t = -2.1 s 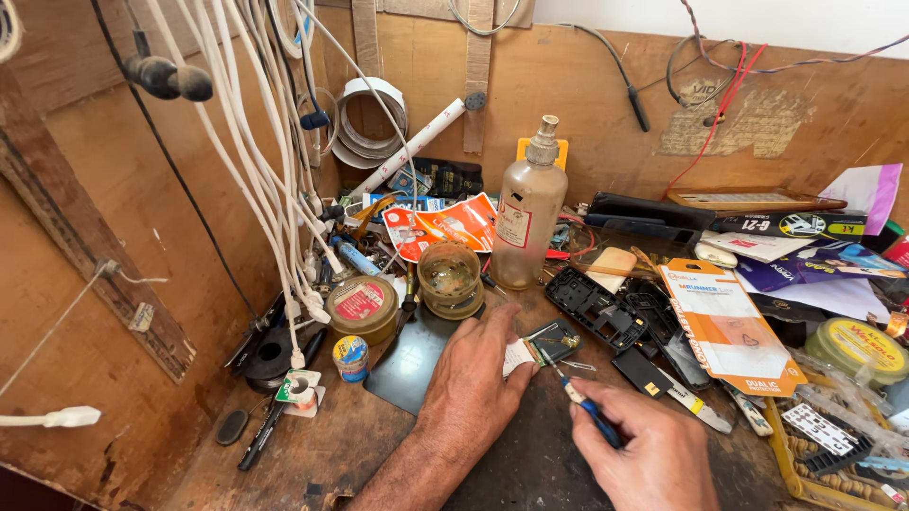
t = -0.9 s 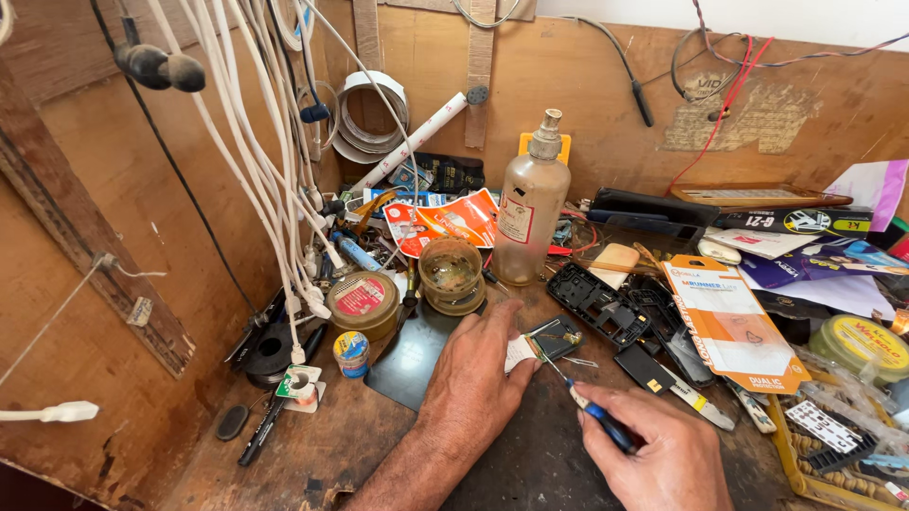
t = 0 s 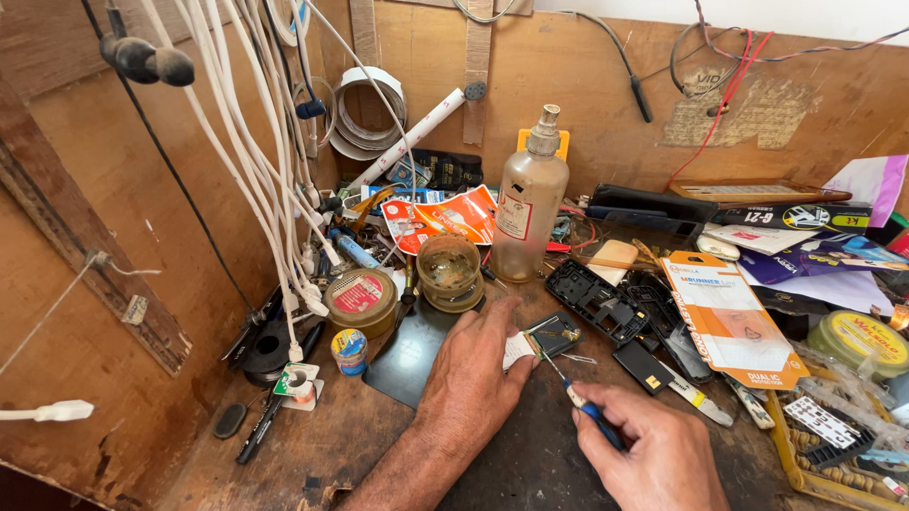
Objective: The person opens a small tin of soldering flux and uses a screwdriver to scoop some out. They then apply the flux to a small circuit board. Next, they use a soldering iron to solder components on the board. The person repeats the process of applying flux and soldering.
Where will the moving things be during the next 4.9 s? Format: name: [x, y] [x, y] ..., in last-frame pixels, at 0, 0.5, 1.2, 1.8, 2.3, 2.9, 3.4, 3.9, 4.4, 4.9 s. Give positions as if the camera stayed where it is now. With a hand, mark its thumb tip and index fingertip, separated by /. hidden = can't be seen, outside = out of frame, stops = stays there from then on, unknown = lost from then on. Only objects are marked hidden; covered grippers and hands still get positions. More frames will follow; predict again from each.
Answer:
blue-handled screwdriver: [588, 407] [577, 392] [588, 395] [570, 380] [581, 387] [585, 406] [584, 402] [600, 378] [612, 392] [546, 312]
small phone circuit board: [540, 341] [539, 340] [540, 342] [538, 341] [537, 341] [539, 343] [538, 342] [537, 341] [511, 348] [511, 348]
left hand: [527, 362]/[514, 300] [526, 363]/[514, 301] [526, 364]/[513, 301] [524, 364]/[514, 301] [526, 361]/[513, 299] [526, 364]/[512, 300] [524, 364]/[511, 299] [532, 344]/[508, 284] [471, 294]/[423, 219] [492, 295]/[440, 232]
right hand: [573, 416]/[582, 383] [578, 397]/[586, 376] [595, 383]/[594, 415] [578, 380]/[593, 397] [569, 400]/[589, 389] [576, 422]/[594, 397] [576, 415]/[593, 393] [600, 393]/[615, 378] [606, 393]/[619, 372] [530, 314]/[539, 289]

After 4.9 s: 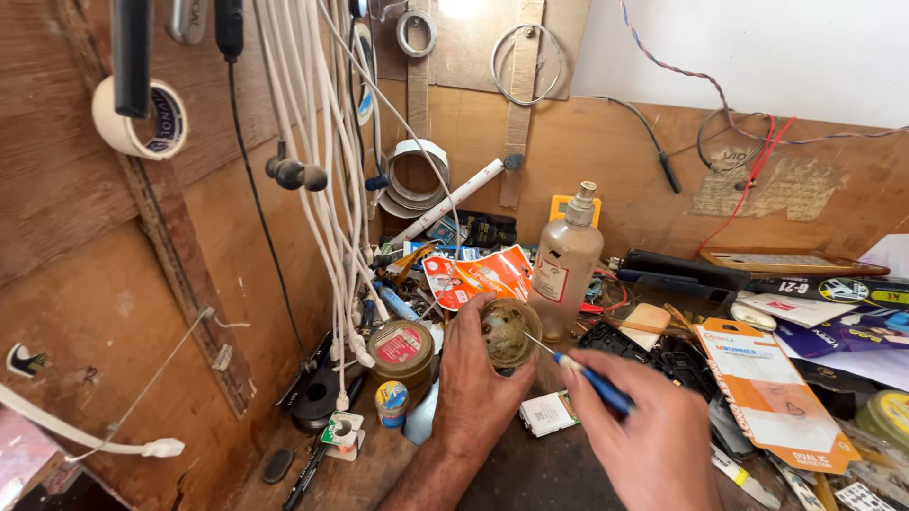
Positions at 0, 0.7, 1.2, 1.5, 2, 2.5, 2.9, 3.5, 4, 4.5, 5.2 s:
blue-handled screwdriver: [588, 376] [554, 354] [585, 377] [603, 383] [646, 413] [628, 443] [626, 450] [616, 466] [617, 475] [652, 458] [617, 442]
small phone circuit board: [552, 412] [552, 412] [552, 412] [552, 412] [552, 412] [581, 405] stops
left hand: [535, 356]/[488, 294] [540, 364]/[510, 299] [540, 363]/[493, 301] [525, 353]/[476, 295] [517, 350]/[468, 286] [573, 422]/[567, 358] stops
right hand: [573, 377]/[581, 353] [533, 359]/[533, 335] [559, 375]/[565, 360] [627, 390]/[612, 388] [666, 418]/[652, 413] [619, 445]/[631, 429] [614, 448]/[623, 428] [606, 473]/[600, 433] [617, 490]/[598, 443] [642, 472]/[644, 438] [619, 441]/[620, 435]

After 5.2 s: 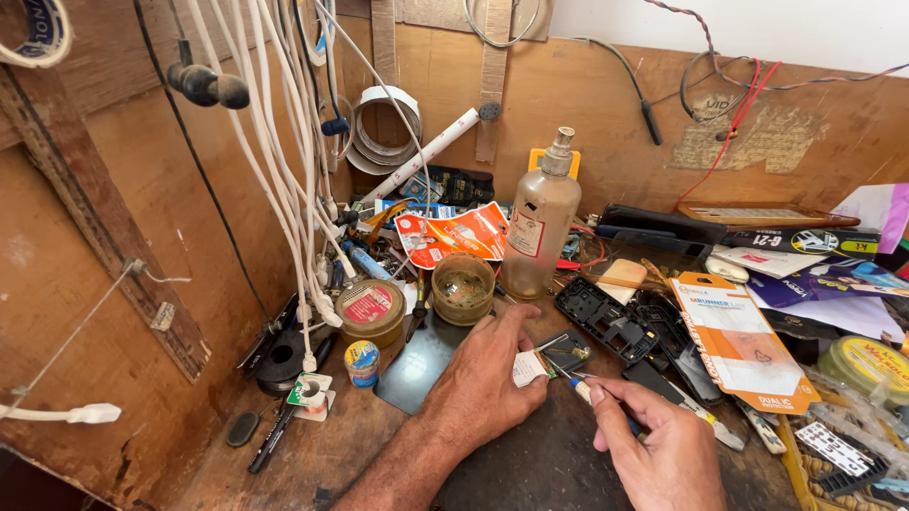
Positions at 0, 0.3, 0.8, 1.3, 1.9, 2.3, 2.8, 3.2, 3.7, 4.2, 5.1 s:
blue-handled screwdriver: [589, 393] [580, 392] [582, 402] [586, 395] [578, 392] [580, 394] [589, 404] [598, 401] [582, 392] [581, 395] [598, 423]
left hand: [539, 380]/[536, 312] [537, 378]/[535, 311] [537, 379]/[535, 311] [539, 380]/[536, 313] [538, 380]/[534, 311] [539, 385]/[546, 307] [541, 382]/[551, 309] [538, 384]/[538, 295] [541, 383]/[531, 291] stops
right hand: [591, 393]/[592, 387] [581, 399]/[583, 390] [587, 411]/[585, 404] [592, 389]/[589, 396] [581, 398]/[582, 402] [580, 398]/[586, 403] [595, 408]/[594, 403] [605, 408]/[602, 402] [580, 393]/[590, 384] [579, 400]/[588, 392] [594, 430]/[605, 410]

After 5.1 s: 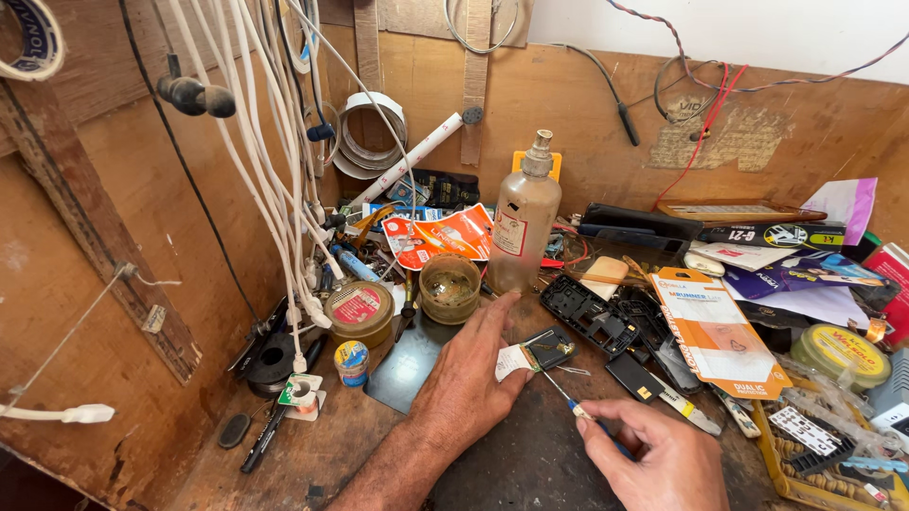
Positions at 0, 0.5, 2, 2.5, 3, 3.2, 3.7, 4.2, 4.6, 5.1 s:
blue-handled screwdriver: [584, 414] [635, 413] hidden [623, 409] [623, 409] [623, 409] hidden hidden hidden hidden
purple soldering iron: hidden hidden outside outside [881, 463] [816, 444] [654, 395] [622, 385] [626, 377] [621, 384]
left hand: [524, 374]/[511, 291] [529, 368]/[515, 291] [561, 373]/[641, 381] unknown
right hand: [581, 422]/[591, 402] [631, 413]/[648, 403] outside outside unknown

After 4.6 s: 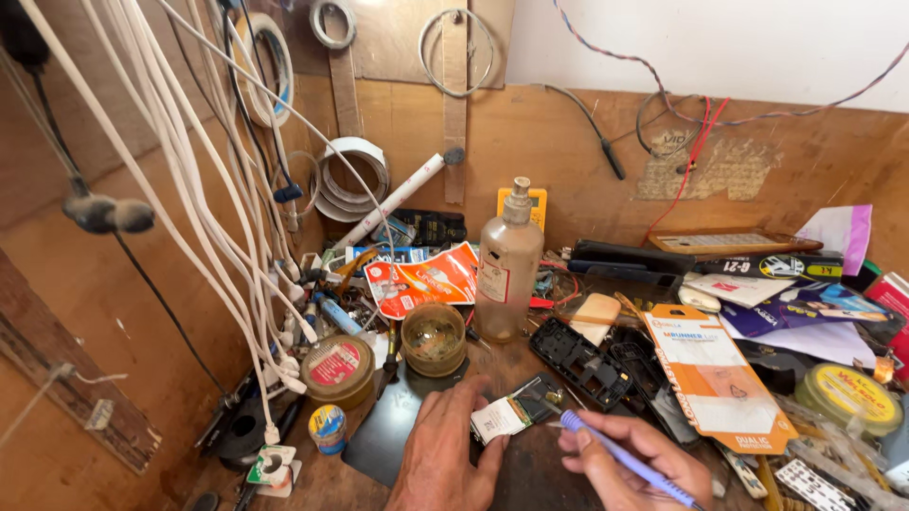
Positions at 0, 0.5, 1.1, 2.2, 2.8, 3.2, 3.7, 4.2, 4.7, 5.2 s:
purple soldering iron: [622, 456] [620, 457] [608, 453] [610, 460] [612, 466] [620, 464] [628, 466] [633, 473] stops
right hand: [589, 431]/[588, 412] [586, 435]/[579, 423] [583, 440]/[576, 420] [576, 438]/[573, 428] [578, 440]/[575, 430] [590, 443]/[582, 426] [592, 439]/[584, 420] [589, 442]/[581, 419] [587, 432]/[583, 413] [588, 429]/[583, 400]

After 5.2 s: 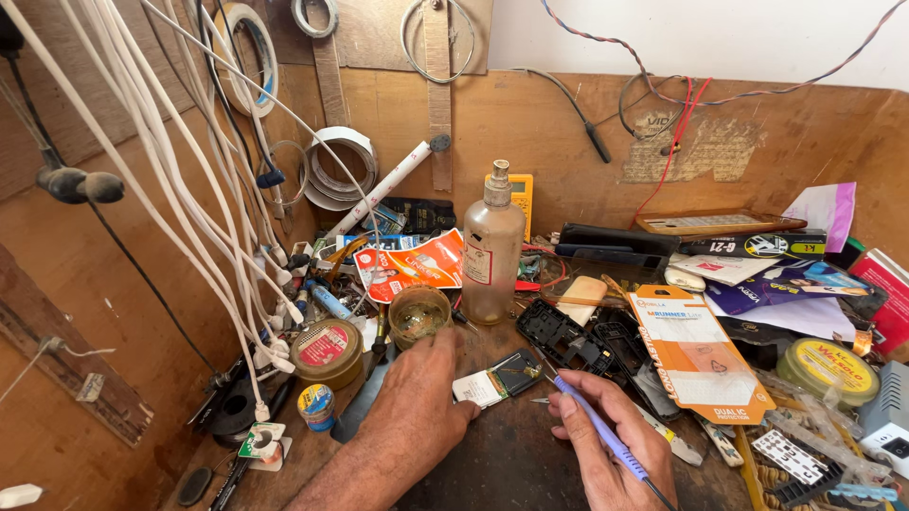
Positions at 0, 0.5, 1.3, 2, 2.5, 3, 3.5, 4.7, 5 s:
purple soldering iron: [598, 423] [587, 438] [576, 435] stops
left hand: [471, 411]/[458, 344] [480, 381]/[461, 345] [478, 378]/[468, 365] [478, 371]/[466, 374] [482, 368]/[462, 349] [478, 368]/[469, 361] [478, 372]/[465, 361] [480, 369]/[457, 354] [480, 370]/[460, 355]
right hand: [569, 398]/[565, 372] [544, 420]/[550, 393] [534, 420]/[543, 393] stops

